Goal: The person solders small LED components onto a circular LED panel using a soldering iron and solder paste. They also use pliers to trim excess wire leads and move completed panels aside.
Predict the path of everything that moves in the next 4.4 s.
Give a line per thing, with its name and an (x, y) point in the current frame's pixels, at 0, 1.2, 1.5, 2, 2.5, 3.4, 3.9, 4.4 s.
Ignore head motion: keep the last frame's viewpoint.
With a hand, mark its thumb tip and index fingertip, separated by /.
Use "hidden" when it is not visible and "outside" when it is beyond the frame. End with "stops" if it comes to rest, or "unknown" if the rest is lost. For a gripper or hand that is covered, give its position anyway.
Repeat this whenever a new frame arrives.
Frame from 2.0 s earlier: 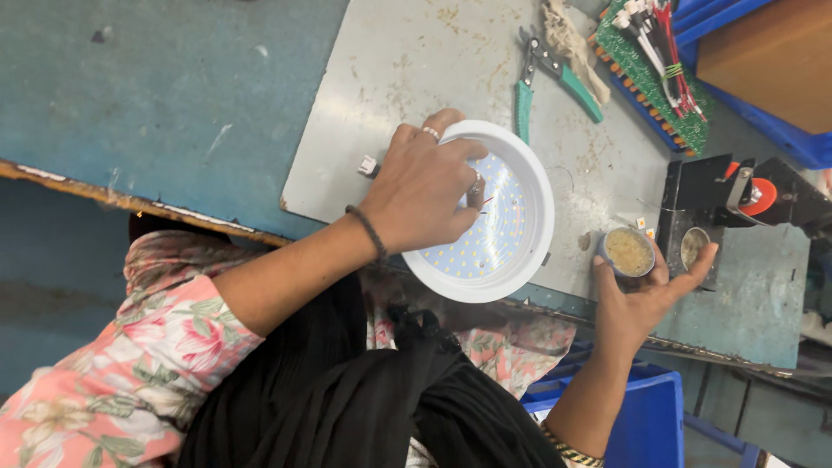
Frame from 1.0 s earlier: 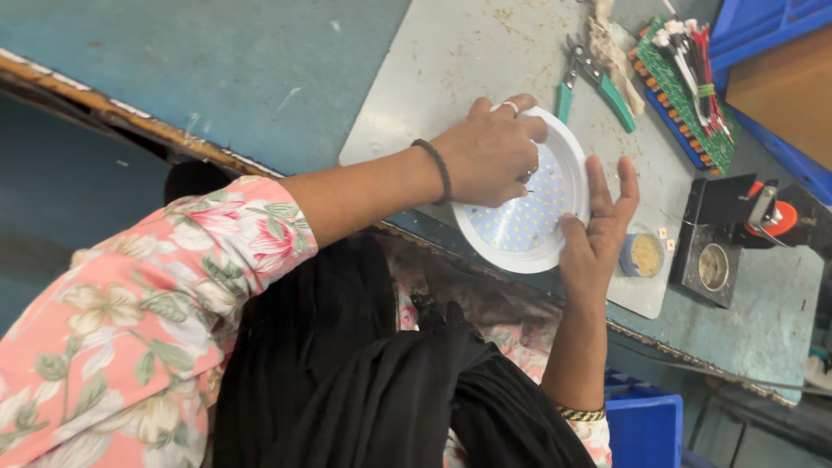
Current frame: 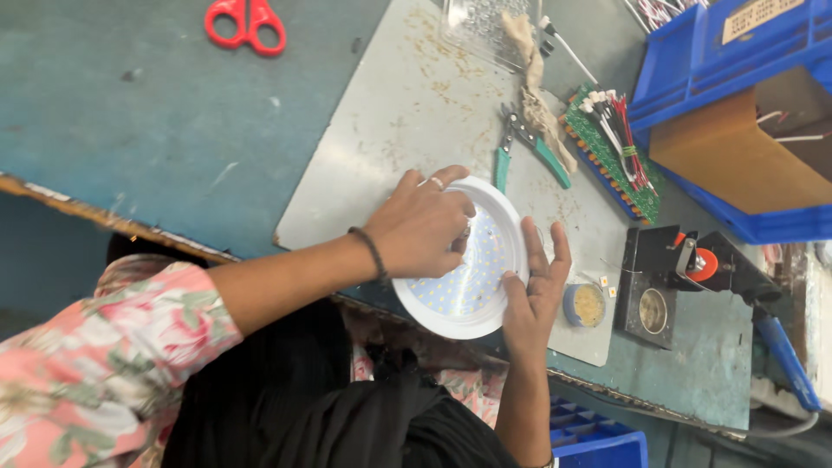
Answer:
blue-handled soldering iron: (772, 331) (772, 331) (749, 316) (727, 404) (679, 386) (628, 310) (646, 321) (649, 336)
left hand: (449, 258)/(446, 253) (460, 244)/(453, 238) (460, 251)/(457, 245) (445, 260)/(438, 252) (450, 259)/(441, 252) (462, 255)/(461, 248) stops
right hand: (507, 279)/(558, 227) (739, 345)/(766, 360) (761, 321)/(774, 323) (768, 440)/(733, 418) (710, 396)/(687, 394) (660, 308)/(640, 300) (685, 327)/(660, 315) (679, 337)/(663, 335)

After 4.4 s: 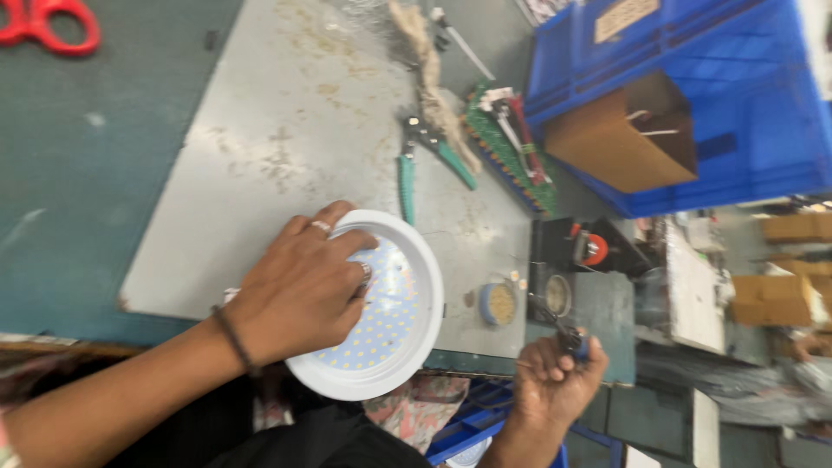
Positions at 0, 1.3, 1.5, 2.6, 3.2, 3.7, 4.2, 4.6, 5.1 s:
round white LED panel: (360, 304) (365, 299) (365, 299) (365, 295) (365, 295) (369, 300) (367, 308) (310, 258) (318, 275)
blue-handled soldering iron: (569, 338) (506, 356) (522, 357) (516, 351) (522, 351) (561, 351) (548, 298) (479, 266) (434, 243)
left hand: (361, 295)/(357, 283) (350, 293)/(351, 281) (351, 294)/(352, 281) (354, 290)/(354, 276) (354, 290)/(354, 276) (352, 289)/(370, 271) (313, 337)/(295, 308) (392, 211)/(404, 191) (314, 273)/(328, 264)
right hand: (596, 339)/(582, 340) (533, 354)/(517, 347) (549, 358)/(532, 352) (539, 349)/(524, 345) (554, 354)/(539, 351) (601, 369)/(581, 358) (563, 346)/(564, 301) (433, 302)/(474, 277) (386, 304)/(427, 257)

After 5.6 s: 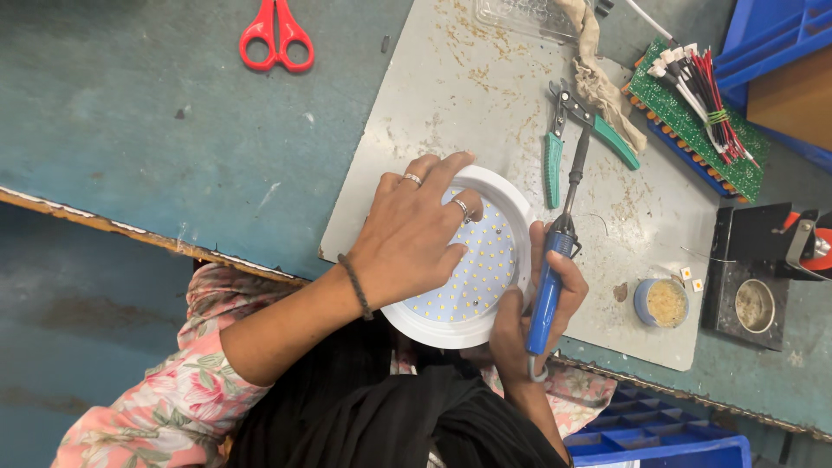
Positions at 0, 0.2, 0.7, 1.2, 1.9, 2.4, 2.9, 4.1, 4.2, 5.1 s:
round white LED panel: (455, 257) (454, 257) (460, 255) (463, 250) (466, 251) (462, 246) (471, 254) (486, 260) stops
small round tin of solder paste: (662, 303) (662, 303) (662, 303) (662, 303) (662, 303) (662, 303) (662, 303) (539, 302) (532, 302) (526, 300)
blue-handled soldering iron: (559, 243) (560, 243) (555, 247) (550, 245) (547, 246) (544, 243) (590, 279) (626, 272) (615, 270) (606, 266)
left hand: (455, 250)/(472, 213) (453, 252)/(470, 219) (466, 247)/(479, 228) (463, 273)/(458, 258) (453, 251)/(450, 243) (452, 263)/(456, 257) (459, 260)/(451, 256) (475, 261)/(474, 256) stops
right hand: (514, 295)/(549, 256) (515, 297)/(549, 260) (517, 299)/(541, 264) (514, 297)/(537, 262) (516, 298)/(534, 260) (511, 299)/(532, 259) (532, 309)/(582, 295) (517, 326)/(599, 289) (512, 325)/(590, 284) (509, 326)/(581, 283)

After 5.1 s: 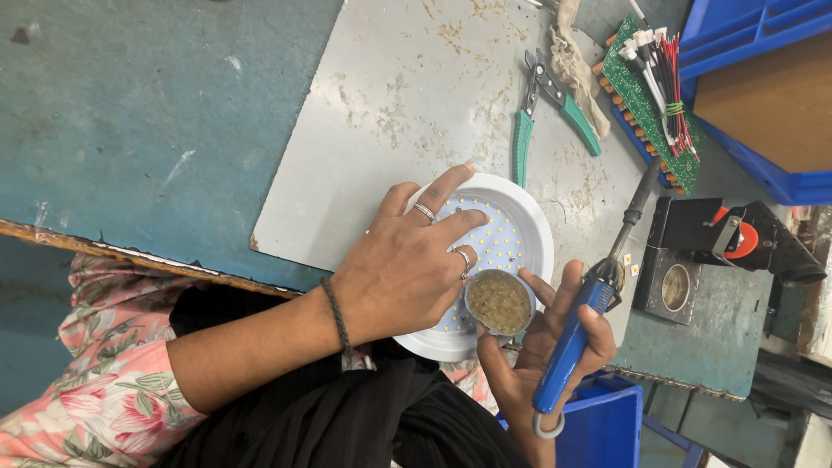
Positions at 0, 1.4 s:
small round tin of solder paste: (499, 303) (642, 326)
blue-handled soldering iron: (599, 289) (707, 366)
right hand: (481, 335)/(577, 312) (605, 326)/(698, 357)

